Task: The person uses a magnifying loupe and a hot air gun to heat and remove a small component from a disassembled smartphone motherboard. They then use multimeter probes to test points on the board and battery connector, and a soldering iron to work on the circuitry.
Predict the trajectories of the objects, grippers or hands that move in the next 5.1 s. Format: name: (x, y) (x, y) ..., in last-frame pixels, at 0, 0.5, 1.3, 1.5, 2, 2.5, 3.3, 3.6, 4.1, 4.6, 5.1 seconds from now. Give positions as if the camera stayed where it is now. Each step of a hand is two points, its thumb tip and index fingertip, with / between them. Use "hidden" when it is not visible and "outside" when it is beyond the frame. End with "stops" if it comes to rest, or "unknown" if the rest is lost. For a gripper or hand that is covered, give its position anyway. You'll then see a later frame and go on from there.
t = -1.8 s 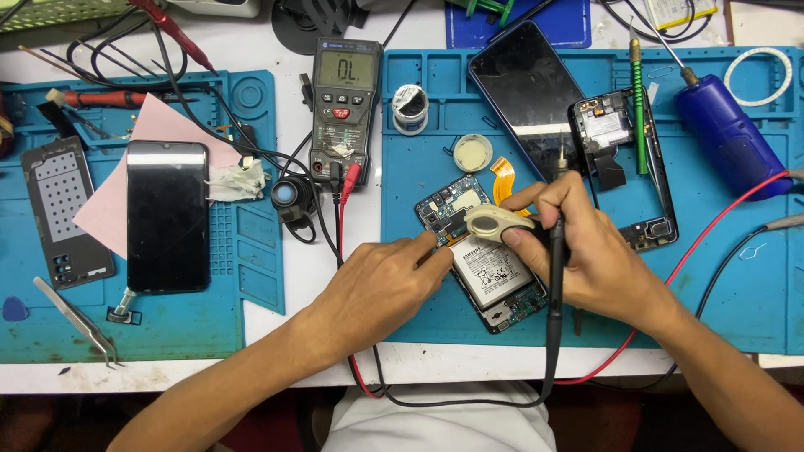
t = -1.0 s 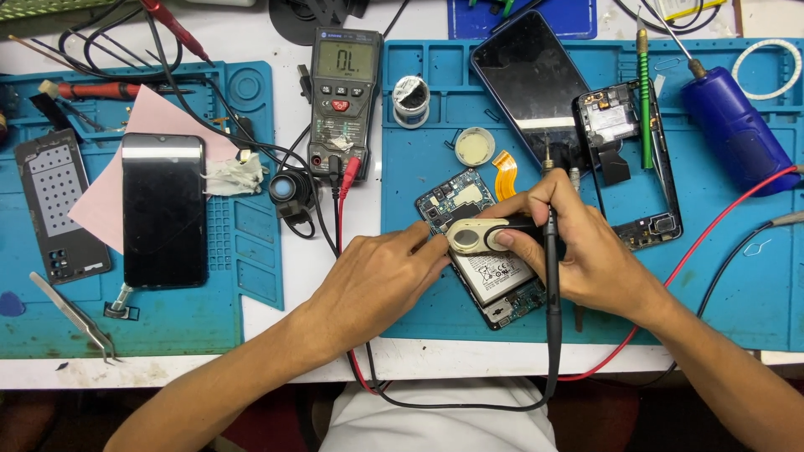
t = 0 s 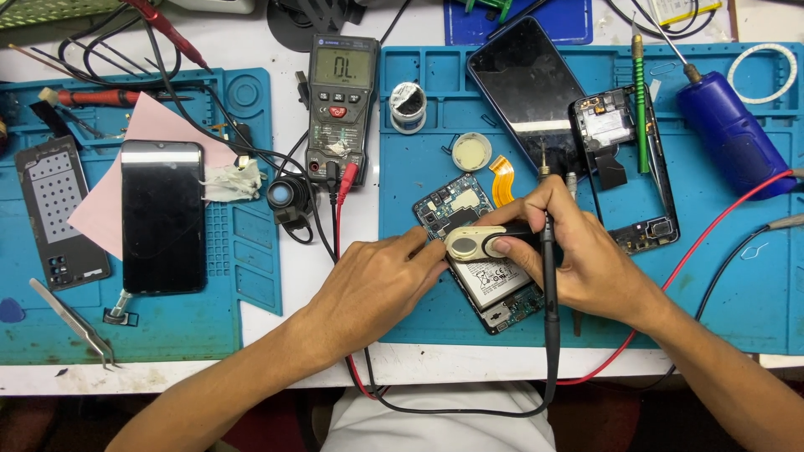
cream and black folding magnifying loupe: (485, 242) (520, 203) (629, 126) (642, 127) (635, 144) stops
black corded soldering iron: (549, 261) (591, 234) (678, 179) (671, 171) (687, 184) (623, 249) (557, 339) (534, 345) (515, 347) (592, 354) (585, 364)
left hand: (444, 267)/(436, 252) (453, 280)/(441, 274) (462, 299)/(451, 298) (453, 297)/(447, 303) (456, 295)/(454, 273) (453, 293)/(444, 274) (437, 276)/(425, 264) (430, 262)/(431, 235) (440, 266)/(446, 222) (427, 303)/(454, 262) (479, 357)/(513, 352)
right hand: (500, 242)/(532, 235) (536, 202)/(580, 197) (650, 122)/(698, 131) (659, 124)/(702, 127) (669, 127)/(708, 157) (585, 228)/(575, 196) (494, 338)/(541, 302) (468, 326)/(524, 315) (450, 327)/(515, 325) (538, 301)/(584, 339) (537, 311)/(573, 354)

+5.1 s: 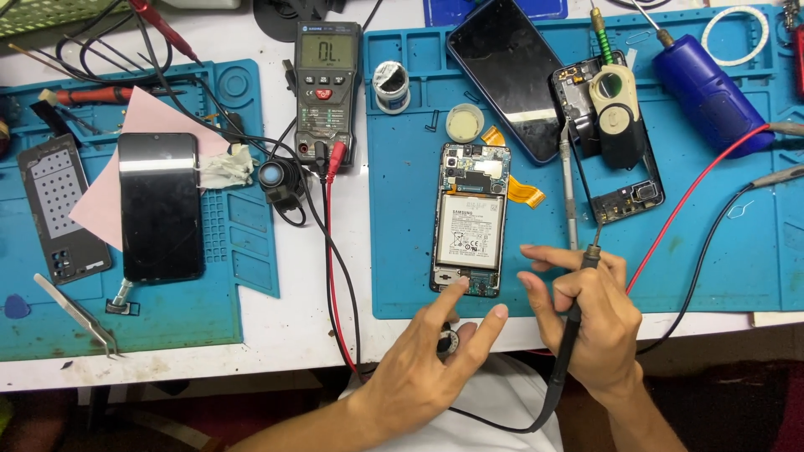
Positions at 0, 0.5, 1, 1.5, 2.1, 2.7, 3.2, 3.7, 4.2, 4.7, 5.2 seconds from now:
black corded soldering iron: (573, 320) (534, 333) (513, 345) (537, 275) (521, 345) (613, 285) (629, 241) (534, 307) (597, 261) (582, 252) (702, 283)
opened smartphone with white battery and exposed board: (470, 221) (470, 221) (470, 221) (470, 221) (470, 221) (470, 221) (470, 221) (469, 222) (465, 203) stops
small spool of thin wire: (446, 342) (440, 401) (424, 361) (408, 319) (389, 271) hidden hidden hidden hidden hidden hidden
gray metal precision knife: (569, 203) (569, 203) (569, 203) (569, 203) (569, 203) (569, 203) (569, 203) (569, 203) (569, 203) (565, 198) (644, 198)
left hand: (472, 323)/(502, 311) (474, 415)/(500, 411) (450, 389)/(471, 416) (435, 298)/(453, 308) (447, 282)/(452, 261) (437, 291)/(445, 294) (436, 287)/(446, 293) (441, 290)/(446, 292) (425, 274)/(437, 281) stops
right hand: (525, 274)/(561, 311) (526, 302)/(527, 330) (457, 317)/(491, 331) (474, 258)/(523, 262) (477, 293)/(497, 322) (548, 250)/(596, 276) (600, 200)/(619, 224) (477, 299)/(527, 283) (548, 210)/(595, 234) (543, 205)/(590, 221) (632, 215)/(703, 257)

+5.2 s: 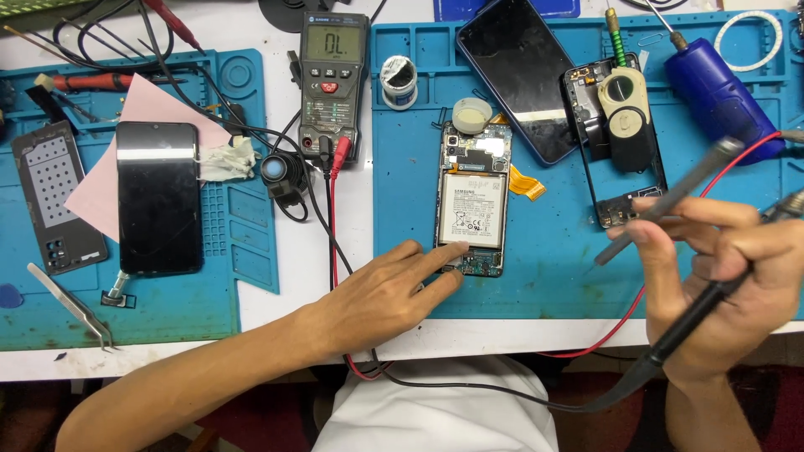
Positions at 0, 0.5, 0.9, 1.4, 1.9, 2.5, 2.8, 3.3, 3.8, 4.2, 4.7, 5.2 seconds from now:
black corded soldering iron: (716, 291) (658, 284) (656, 274) (608, 260) (593, 262) (673, 200) (627, 95) (641, 91) (763, 94) (747, 202) (632, 282) (628, 288)
gray metal precision knife: (666, 203) (628, 238) (658, 215) (617, 210) (557, 185) (620, 163) stops
green-handled precision knife: (617, 40) (617, 40) (617, 40) (617, 40) (617, 40) (617, 40) (611, 34) (618, 40) (675, 62) (732, 115) (607, 251) (602, 257)
left hand: (432, 273)/(446, 280) (445, 274)/(453, 280) (448, 279)/(448, 291) (444, 277)/(454, 280) (446, 280)/(450, 288) (442, 278)/(451, 286) (444, 279)/(450, 287) (445, 277)/(449, 287) (446, 276)/(450, 287) (442, 272)/(453, 282) (447, 275)/(453, 284) (451, 273)/(456, 277)
right hand: (645, 220)/(718, 265) (574, 250)/(650, 264) (579, 237)/(650, 245) (538, 236)/(585, 220) (556, 242)/(590, 240) (627, 135)/(679, 154) (608, 48)/(637, 44) (600, 34)/(651, 52) outside (647, 166)/(724, 143) (558, 261)/(626, 249) (552, 265)/(627, 252)

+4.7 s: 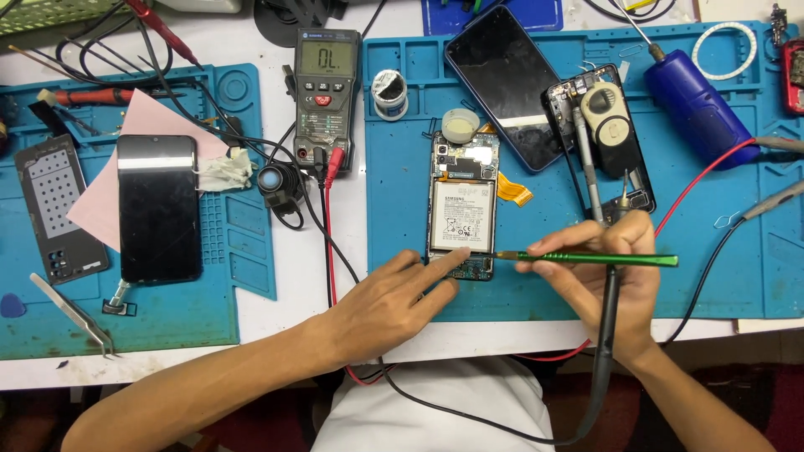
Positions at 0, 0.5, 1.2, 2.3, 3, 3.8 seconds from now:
black corded soldering iron: (612, 286) (609, 292) (585, 312) stops
green-handled precision knife: (588, 257) (584, 263) (564, 271) stops
right hand: (543, 267)/(606, 255) (538, 271)/(607, 258) (513, 282)/(584, 276) (515, 279)/(577, 269) stops

